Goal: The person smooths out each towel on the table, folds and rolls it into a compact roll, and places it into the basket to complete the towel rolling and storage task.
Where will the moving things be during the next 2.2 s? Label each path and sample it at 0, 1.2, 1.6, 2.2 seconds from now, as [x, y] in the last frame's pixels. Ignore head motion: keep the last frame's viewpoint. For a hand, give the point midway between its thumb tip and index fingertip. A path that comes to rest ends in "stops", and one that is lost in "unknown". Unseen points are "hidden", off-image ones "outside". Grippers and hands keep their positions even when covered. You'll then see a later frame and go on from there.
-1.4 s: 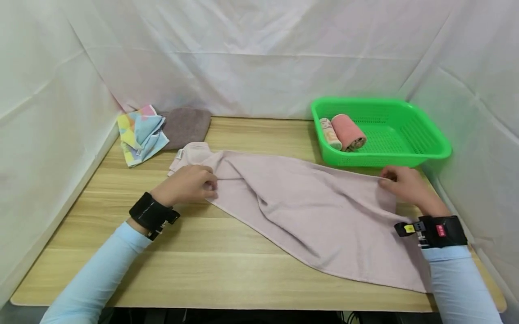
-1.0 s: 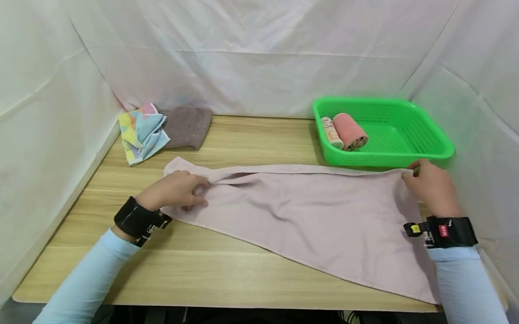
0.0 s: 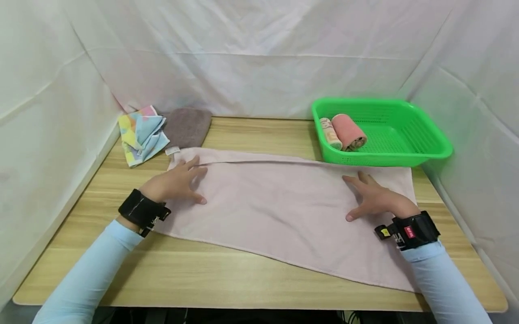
left hand: [205, 184] [199, 170] [190, 157] [187, 158]
right hand: [348, 197] [388, 173] [399, 169] [412, 168]

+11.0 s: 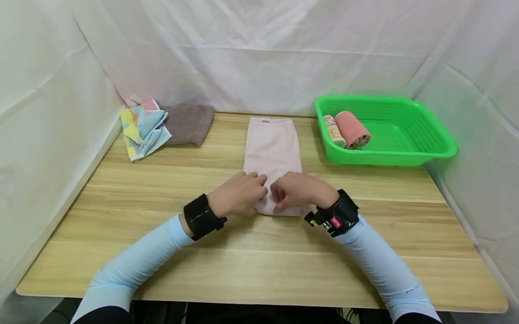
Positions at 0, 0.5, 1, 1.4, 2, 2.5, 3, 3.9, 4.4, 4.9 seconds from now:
left hand: [254, 205] [256, 201] [261, 188] [256, 196] [258, 182] [257, 177] [249, 185] [255, 176] [254, 189] [256, 175]
right hand: [278, 206] [285, 209] [284, 191] [285, 198] [287, 189] [284, 179] [287, 182] [286, 183] [286, 183] [279, 175]

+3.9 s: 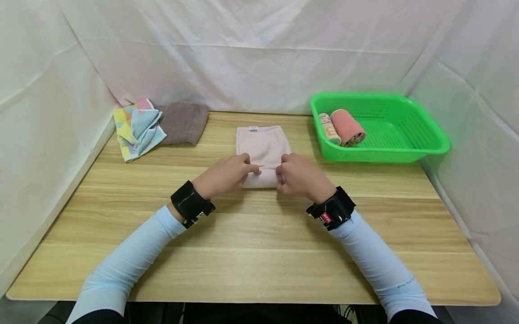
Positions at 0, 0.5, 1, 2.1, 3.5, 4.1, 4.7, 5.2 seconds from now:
pale pink towel: [264, 157] [264, 161] [264, 163] [263, 168] [264, 172] [271, 181] [274, 179] [275, 179]
left hand: [251, 175] [251, 188] [252, 174] [252, 177] [254, 170] [255, 172] [256, 160] [260, 156]
right hand: [283, 181] [282, 181] [275, 173] [273, 169] [271, 175] [268, 170] [272, 159] [270, 165]

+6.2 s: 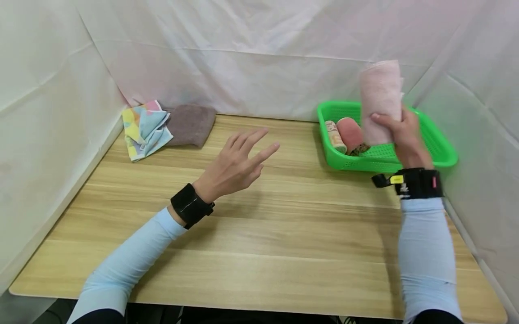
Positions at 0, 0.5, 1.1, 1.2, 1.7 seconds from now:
pale pink towel: [381, 101] [376, 120] [371, 137] [371, 137] [362, 123]
left hand: [268, 153] [268, 158] [268, 159] [268, 160] [256, 167]

